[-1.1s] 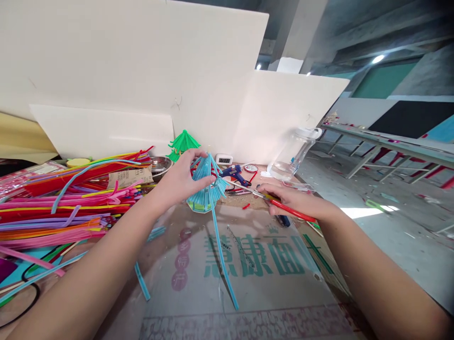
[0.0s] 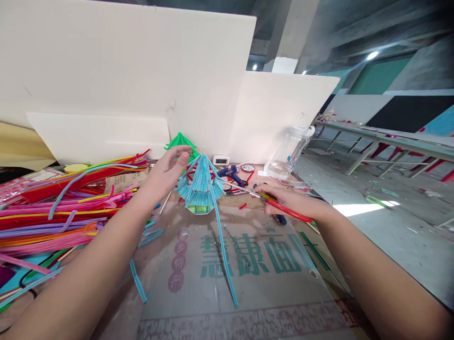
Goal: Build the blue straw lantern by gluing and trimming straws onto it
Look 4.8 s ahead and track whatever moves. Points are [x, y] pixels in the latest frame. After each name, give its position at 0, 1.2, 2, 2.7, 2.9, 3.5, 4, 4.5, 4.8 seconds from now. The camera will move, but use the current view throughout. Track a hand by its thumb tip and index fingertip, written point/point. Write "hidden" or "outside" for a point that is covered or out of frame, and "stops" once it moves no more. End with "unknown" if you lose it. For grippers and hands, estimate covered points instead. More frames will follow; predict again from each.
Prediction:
red and yellow handled scissors: [270, 201] [248, 211] [259, 216] stops
left hand: [189, 155]/[192, 152] [192, 161]/[185, 165] [198, 172]/[195, 155] [204, 176]/[206, 159] [204, 176]/[207, 159] [203, 175]/[205, 158] [199, 172]/[200, 156] [202, 175]/[203, 169] [203, 187]/[205, 184]
right hand: [263, 210]/[252, 193] [245, 210]/[243, 199] [215, 183]/[212, 182] [215, 186]/[211, 185] [216, 185]/[212, 183] [214, 187]/[210, 185] [220, 186]/[219, 178] [227, 199]/[223, 194] [226, 206]/[223, 200]

